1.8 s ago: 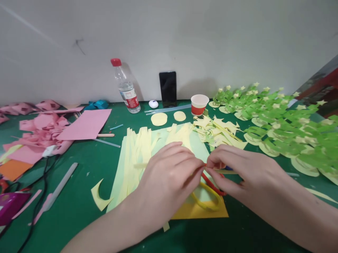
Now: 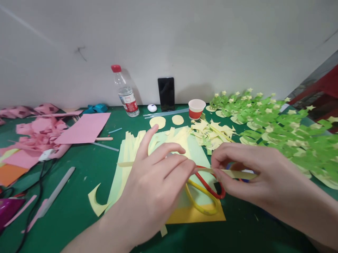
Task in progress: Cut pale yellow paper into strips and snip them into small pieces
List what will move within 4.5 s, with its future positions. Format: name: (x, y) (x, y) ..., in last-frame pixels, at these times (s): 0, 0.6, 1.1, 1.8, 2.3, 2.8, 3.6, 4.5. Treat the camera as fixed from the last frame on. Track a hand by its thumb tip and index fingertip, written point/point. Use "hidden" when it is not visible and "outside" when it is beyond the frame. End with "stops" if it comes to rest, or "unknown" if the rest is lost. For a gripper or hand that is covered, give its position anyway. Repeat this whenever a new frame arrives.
long pale yellow paper strip: (201, 169) (169, 140) (226, 143) (218, 148) (222, 145) (208, 145) (206, 165) (184, 160)
left hand: (182, 166)/(190, 174) (127, 133)/(129, 138) (190, 151)/(190, 169) (203, 164)/(204, 190) (202, 166)/(192, 196) (172, 155)/(176, 155) (196, 171)/(202, 164) (175, 162)/(180, 175)
right hand: (218, 166)/(219, 178) (234, 147)/(248, 163) (199, 157)/(190, 147) (204, 166)/(195, 169) (202, 154)/(210, 167) (227, 129)/(241, 144) unknown

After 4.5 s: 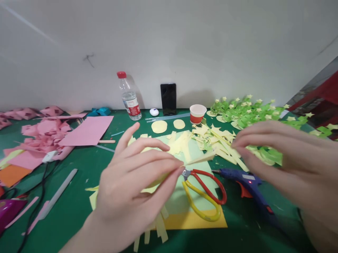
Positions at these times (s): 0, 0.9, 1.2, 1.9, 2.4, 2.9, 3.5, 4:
long pale yellow paper strip: (187, 164) (200, 157) (203, 155) (206, 180) (210, 173) (207, 179) (213, 200) (216, 190)
left hand: (179, 165)/(184, 177) (176, 162)/(175, 170) (177, 165)/(175, 171) (201, 177)/(197, 190) (185, 168)/(187, 179) (199, 180)/(203, 184) (203, 194)/(210, 184) (192, 184)/(205, 175)
right hand: (234, 150)/(232, 159) (256, 143)/(257, 151) (251, 142)/(240, 137) (222, 172)/(213, 189) (237, 168)/(231, 186) (211, 173)/(206, 187) (227, 188)/(228, 209) (231, 185)/(229, 207)

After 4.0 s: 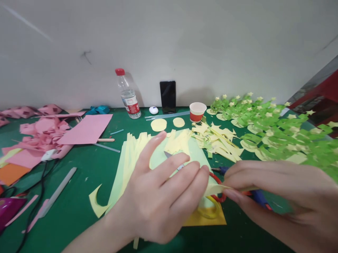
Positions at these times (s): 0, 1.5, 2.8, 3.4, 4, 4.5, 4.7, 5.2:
long pale yellow paper strip: (215, 189) (217, 183) (216, 184) (210, 189) (219, 171) (216, 179) (208, 178) (205, 159)
left hand: (191, 183)/(205, 173) (197, 180)/(194, 188) (204, 187)/(202, 203) (196, 181)/(199, 206) (176, 152)/(184, 146) (204, 178)/(211, 185) (196, 170)/(198, 183) (165, 147)/(164, 155)
right hand: (230, 184)/(228, 206) (226, 180)/(233, 199) (215, 181)/(211, 195) (216, 177)/(225, 199) (242, 166)/(247, 184) (221, 184)/(220, 201) (218, 175)/(216, 196) (235, 161)/(235, 180)

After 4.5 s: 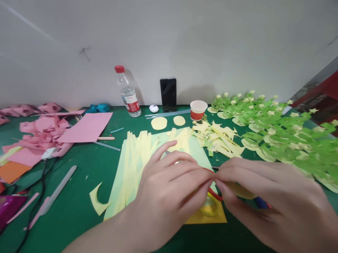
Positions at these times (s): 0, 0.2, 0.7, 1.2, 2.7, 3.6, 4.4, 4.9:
long pale yellow paper strip: (218, 178) (209, 176) (206, 158) (206, 167) (195, 185) (192, 180) (200, 174) (191, 163)
left hand: (206, 176)/(213, 184) (197, 168)/(200, 182) (166, 145)/(164, 154) (196, 171)/(199, 177) (199, 185)/(218, 190) (200, 180)/(214, 178) (200, 173)/(203, 199) (182, 155)/(182, 186)
right hand: (224, 183)/(222, 200) (220, 174)/(218, 195) (238, 160)/(238, 179) (226, 159)/(218, 170) (225, 181)/(219, 187) (219, 174)/(214, 181) (206, 177)/(213, 186) (201, 177)/(214, 182)

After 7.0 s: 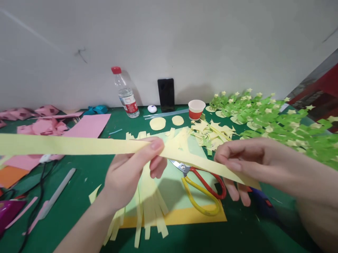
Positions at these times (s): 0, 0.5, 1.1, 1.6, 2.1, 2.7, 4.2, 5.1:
long pale yellow paper strip: (145, 146) (122, 130) (173, 183) (140, 145) (127, 135) (176, 140) (140, 137) (125, 118)
scissors with red and yellow handles: (192, 176) (192, 176) (192, 176) (192, 176) (192, 176) (192, 176) (190, 178) (200, 177)
left hand: (158, 139)/(148, 174) (134, 123)/(124, 156) (198, 166)/(189, 197) (169, 142)/(151, 179) (147, 133)/(133, 164) (174, 134)/(175, 160) (176, 134)/(172, 134) (143, 111)/(144, 115)
right hand: (215, 174)/(229, 180) (243, 145)/(251, 158) (192, 178)/(199, 178) (202, 173)/(215, 177) (227, 169)/(244, 170) (204, 151)/(199, 134) (208, 195)/(190, 169) unknown

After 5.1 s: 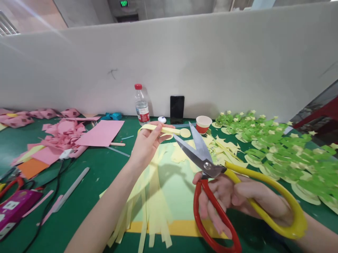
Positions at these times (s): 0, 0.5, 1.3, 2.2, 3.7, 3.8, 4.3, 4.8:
long pale yellow paper strip: (151, 127) (161, 131) (164, 135) (132, 122) (183, 188) (184, 188) (223, 187) (228, 193)
scissors with red and yellow handles: (207, 185) (221, 179) (217, 186) (210, 193) (199, 190) stops
left hand: (166, 123)/(164, 126) (176, 134)/(179, 134) (189, 153)/(185, 152) (150, 116)/(145, 120) (198, 160)/(200, 169) (199, 158)/(200, 166) (234, 209)/(218, 229) outside

